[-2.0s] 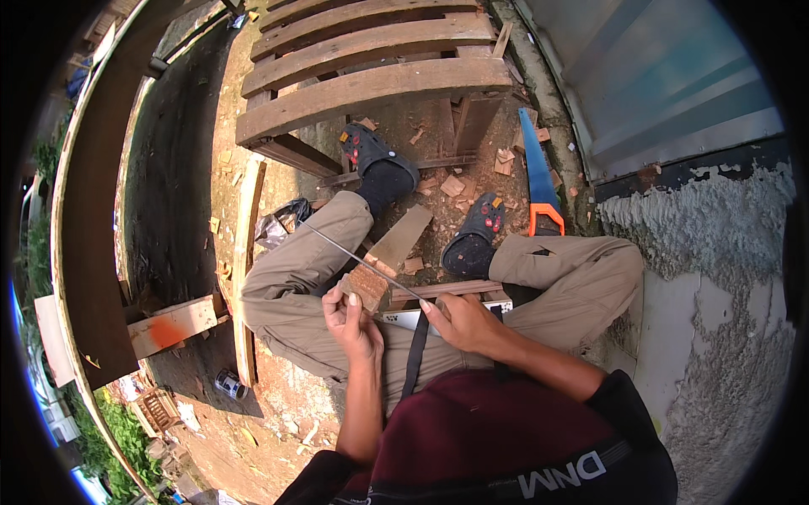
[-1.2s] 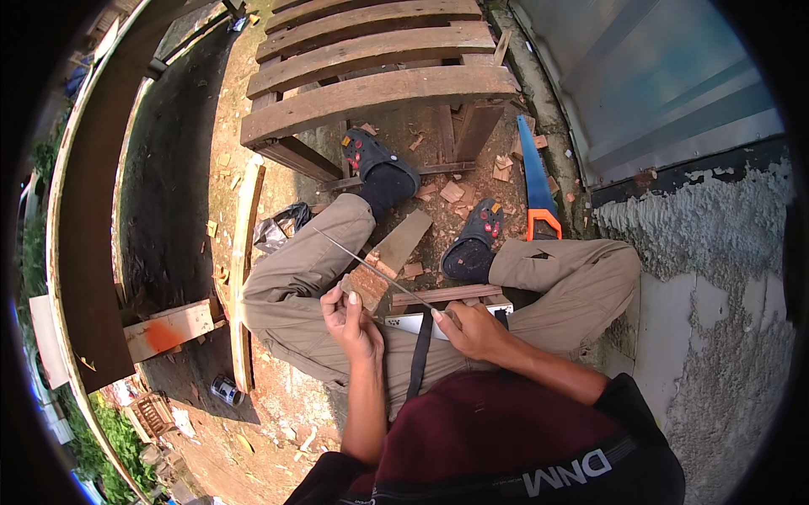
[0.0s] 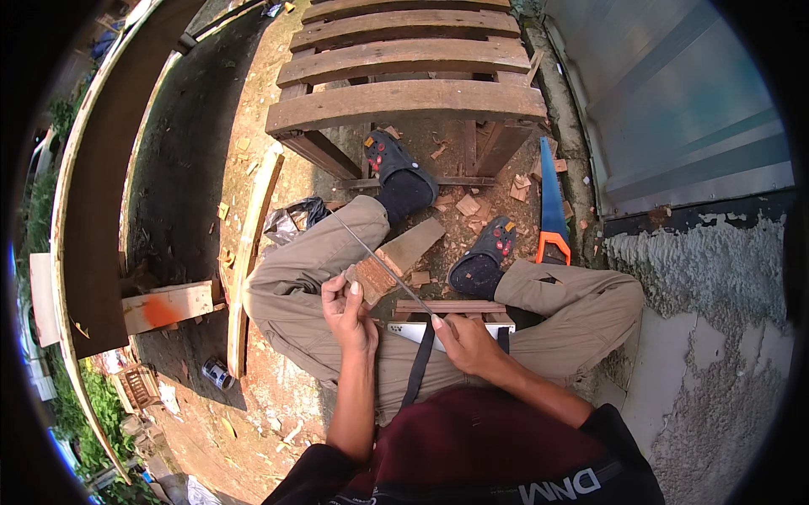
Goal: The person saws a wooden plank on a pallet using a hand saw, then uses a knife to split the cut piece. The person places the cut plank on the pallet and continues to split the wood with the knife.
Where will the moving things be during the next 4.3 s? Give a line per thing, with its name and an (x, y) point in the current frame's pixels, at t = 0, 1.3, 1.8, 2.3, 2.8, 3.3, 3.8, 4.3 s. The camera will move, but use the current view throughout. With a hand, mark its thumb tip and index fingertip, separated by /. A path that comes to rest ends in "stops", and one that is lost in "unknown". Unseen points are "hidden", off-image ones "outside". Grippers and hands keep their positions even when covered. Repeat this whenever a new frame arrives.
notched wooden plank: (392, 261) (398, 264) (404, 261) (407, 259) (409, 264) (407, 260) (393, 235) (381, 208)
long knife with wooden handle: (389, 273) (393, 248) (397, 212) (405, 250) (401, 263) (404, 273) (491, 197) (482, 242)
left hand: (355, 284)/(342, 279) (371, 283)/(359, 280) (380, 280)/(368, 276) (383, 282)/(370, 278) (383, 289)/(370, 285) (378, 284)/(365, 278) (379, 247)/(349, 225) (331, 200)/(328, 188)
right hand: (434, 319)/(448, 333) (456, 326)/(460, 336) (458, 324)/(457, 333) (447, 323)/(454, 337) (448, 321)/(460, 339) (447, 330)/(462, 335) (508, 265)/(518, 283) (486, 282)/(499, 292)

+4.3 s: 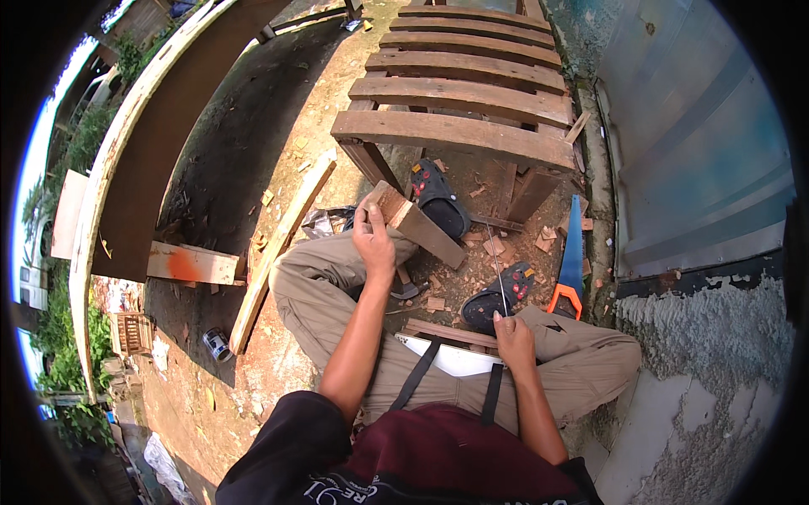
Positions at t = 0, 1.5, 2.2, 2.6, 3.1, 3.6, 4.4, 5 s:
notched wooden plank: (416, 225) (451, 232) (444, 238) (444, 241) (454, 242) (463, 237) (431, 238) (460, 99)
long knife with wooden handle: (499, 278) (500, 228) (452, 202) (452, 205) (452, 205) (494, 197) (520, 259) (510, 269)
left hand: (374, 206)/(373, 196) (416, 176)/(473, 203) (410, 174)/(469, 195) (411, 173)/(469, 195) (423, 220)/(453, 229) (434, 211)/(460, 224) (390, 195)/(411, 199) (327, 61)/(370, 45)
right hand: (495, 314)/(506, 328) (464, 315)/(469, 316) (446, 293)/(456, 288) (446, 293)/(458, 288) (449, 290)/(458, 291) (479, 292)/(489, 290) (529, 274)/(534, 267) (558, 200)/(586, 146)

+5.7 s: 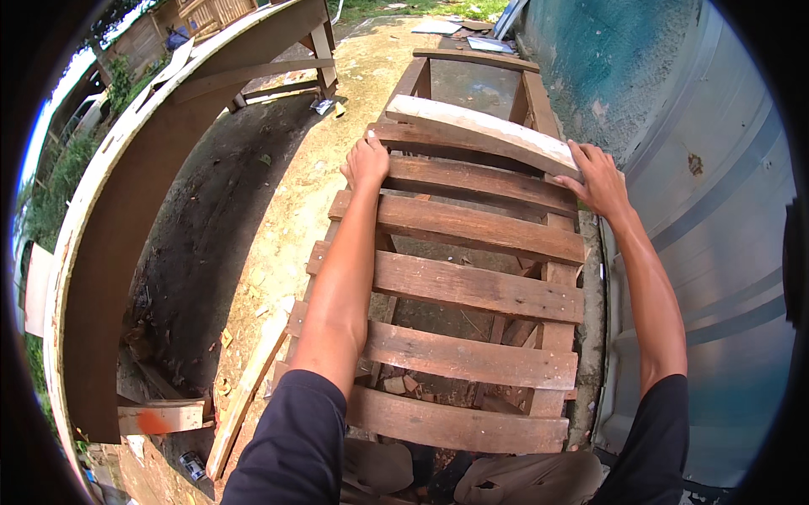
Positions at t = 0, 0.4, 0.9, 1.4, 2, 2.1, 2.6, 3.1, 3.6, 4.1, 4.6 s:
notched wooden plank: (487, 134) (461, 115) (472, 126) (475, 126) (479, 126) (478, 126) (477, 126) (477, 123) (486, 117) (602, 347) outside
left hand: (374, 135)/(364, 144) (389, 143)/(369, 144) (388, 140)/(364, 142) (375, 112)/(368, 115) (376, 116)/(372, 118) (371, 119)/(367, 119) (347, 107)/(354, 116) (377, 113)/(373, 113) (353, 99)/(366, 103) (316, 193)/(355, 149) unknown
right hand: (560, 179)/(573, 141) (529, 137)/(532, 110) (570, 131)/(584, 141) (586, 140)/(573, 162) (575, 145)/(579, 156) (573, 145)/(578, 153) (589, 130)/(585, 148) (571, 137)/(581, 159) (593, 145)/(600, 143) (659, 429)/(680, 426) outside

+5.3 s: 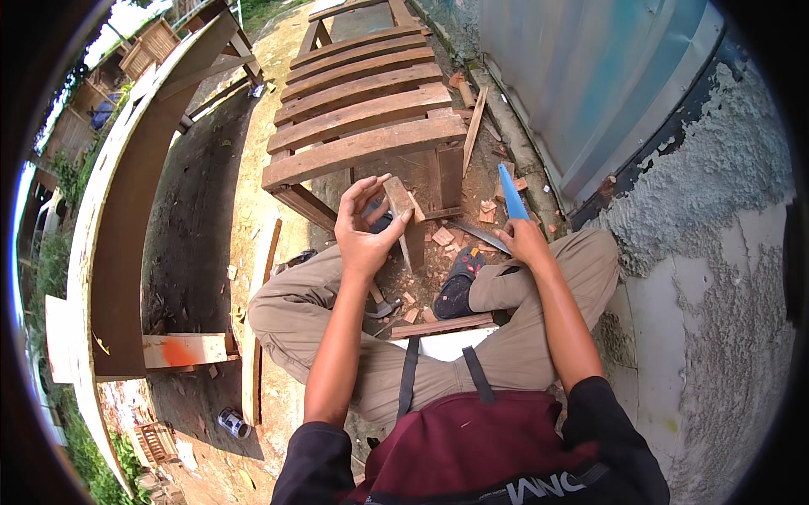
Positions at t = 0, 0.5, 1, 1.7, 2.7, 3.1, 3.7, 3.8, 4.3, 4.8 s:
notched wooden plank: (404, 215) (389, 216) (373, 228) (384, 235) (380, 243) (393, 243) (398, 242) (400, 244) (408, 245) (406, 249)
long knife with wooden handle: (485, 236) (485, 244) (493, 235) (392, 219) (373, 212) (377, 205) (388, 204) (389, 201) (400, 195) (400, 211)
left hand: (408, 215)/(373, 178) (392, 232)/(356, 198) (375, 248)/(349, 218) (394, 249)/(366, 221) (389, 256)/(361, 229) (407, 260)/(380, 233) (409, 259)/(386, 231) (410, 262)/(386, 232) (417, 264)/(391, 231) (419, 268)/(398, 241)
right hand: (500, 236)/(510, 236) (512, 262)/(515, 258) (511, 250)/(523, 237) (416, 287)/(425, 283) (397, 278)/(404, 273) (397, 270)/(403, 266) (408, 269)/(416, 267) (409, 272)/(417, 270) (418, 275)/(426, 276) (419, 279)/(425, 277)

